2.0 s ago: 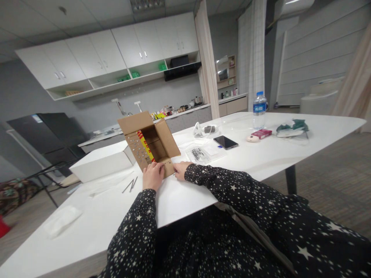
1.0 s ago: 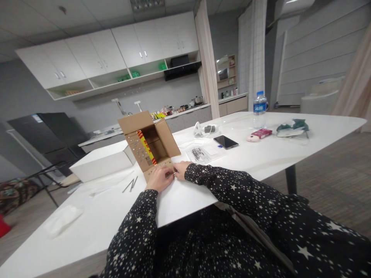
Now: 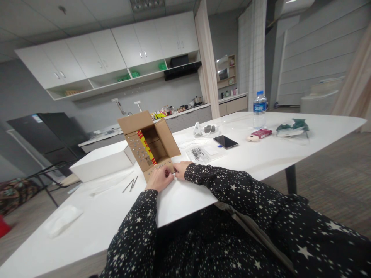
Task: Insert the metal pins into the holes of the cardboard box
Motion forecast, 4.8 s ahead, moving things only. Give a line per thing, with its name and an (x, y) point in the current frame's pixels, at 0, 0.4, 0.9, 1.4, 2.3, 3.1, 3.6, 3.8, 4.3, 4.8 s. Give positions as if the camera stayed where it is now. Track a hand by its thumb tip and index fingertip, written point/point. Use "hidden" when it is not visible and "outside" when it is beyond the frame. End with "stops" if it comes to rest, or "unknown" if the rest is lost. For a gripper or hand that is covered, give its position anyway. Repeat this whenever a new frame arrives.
small metal pin: (171, 175) (167, 168) (164, 164) (162, 163) (164, 161) hidden hidden hidden hidden hidden
left hand: (171, 174)/(170, 175) (169, 171)/(168, 171) (165, 167)/(164, 167) (162, 165)/(162, 165) (163, 165)/(164, 161) (163, 169)/(165, 164) (164, 170)/(166, 164) (163, 170)/(165, 164) (161, 169)/(162, 166) (158, 169)/(159, 167)

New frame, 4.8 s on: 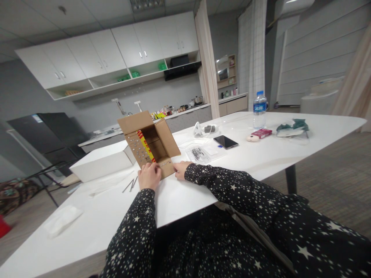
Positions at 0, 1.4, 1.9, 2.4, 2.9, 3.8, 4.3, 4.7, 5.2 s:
small metal pin: hidden hidden hidden hidden hidden hidden (172, 173) (172, 174) (163, 169)
left hand: (158, 169)/(159, 167) (146, 168)/(150, 165) (146, 168)/(149, 164) (155, 170)/(155, 169) (148, 166)/(148, 165) (166, 174)/(168, 173) (169, 176)/(171, 176) (168, 177)/(172, 176) (163, 173)/(164, 170)
right hand: (177, 175)/(176, 172) (177, 175)/(176, 172) (177, 175)/(176, 172) (176, 175)/(175, 172) (177, 175)/(176, 172) (176, 175)/(175, 172) (174, 176)/(173, 175) (173, 177)/(166, 176) (173, 178)/(171, 177)

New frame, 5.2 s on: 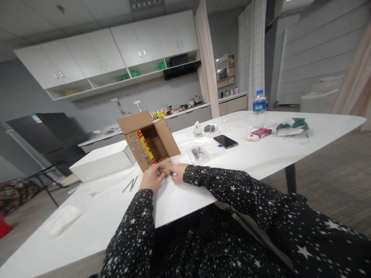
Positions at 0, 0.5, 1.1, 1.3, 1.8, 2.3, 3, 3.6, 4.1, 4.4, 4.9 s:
small metal pin: (163, 168) (151, 169) (153, 167) (153, 166) hidden hidden hidden hidden hidden hidden hidden
small metal pin: hidden hidden hidden hidden hidden hidden (169, 172) (169, 173) (164, 169) (154, 168) (154, 168)
left hand: (163, 173)/(164, 170) (154, 171)/(152, 167) (154, 171)/(155, 167) (154, 170)/(154, 166) (151, 165)/(151, 163) (162, 170)/(163, 167) (165, 173)/(169, 171) (167, 176)/(170, 173) (164, 172)/(164, 170) (156, 170)/(154, 167) (156, 169)/(155, 168)

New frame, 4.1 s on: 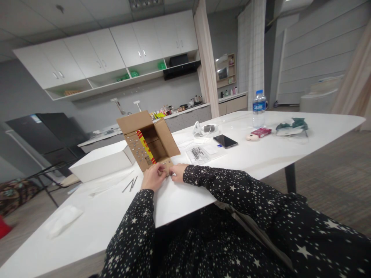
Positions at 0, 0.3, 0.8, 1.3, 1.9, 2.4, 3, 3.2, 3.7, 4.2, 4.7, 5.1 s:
small metal pin: (164, 169) (154, 168) (154, 168) (154, 168) hidden hidden hidden hidden hidden hidden hidden hidden
small metal pin: hidden hidden hidden hidden hidden hidden (169, 174) (169, 174) (155, 169) stops
left hand: (164, 172)/(164, 170) (156, 170)/(154, 167) (156, 169)/(155, 168) (156, 168)/(155, 168) (157, 166)/(155, 166) (164, 172)/(164, 170) (166, 176)/(169, 175) (166, 176)/(169, 175) (157, 169)/(156, 165) stops

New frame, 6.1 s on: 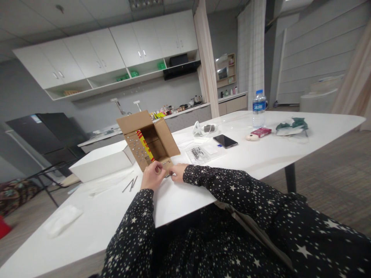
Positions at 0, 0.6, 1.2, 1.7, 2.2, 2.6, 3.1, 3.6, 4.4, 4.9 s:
small metal pin: hidden (169, 173) (169, 173) (160, 167) (160, 167) (160, 167) (159, 165) (157, 165) stops
left hand: (163, 170)/(162, 169) (166, 175)/(168, 174) (167, 175)/(170, 174) (160, 170)/(162, 167) (160, 170)/(162, 168) (161, 170)/(163, 167) (158, 169)/(161, 166) (156, 169)/(158, 165) stops

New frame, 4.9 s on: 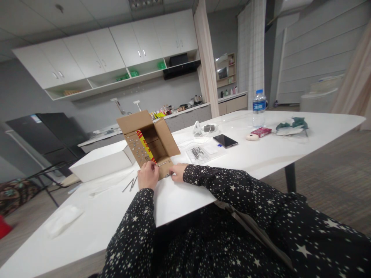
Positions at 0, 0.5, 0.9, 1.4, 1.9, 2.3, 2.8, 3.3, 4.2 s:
small metal pin: hidden hidden hidden (169, 172) (169, 173) (169, 173) (163, 168) (161, 166) (160, 163)
left hand: (156, 166)/(156, 166) (160, 166)/(161, 164) (165, 170)/(166, 169) (166, 173)/(169, 173) (167, 173)/(170, 173) (167, 174)/(170, 174) (165, 170)/(166, 168) (161, 170)/(162, 166) (159, 166)/(161, 162)

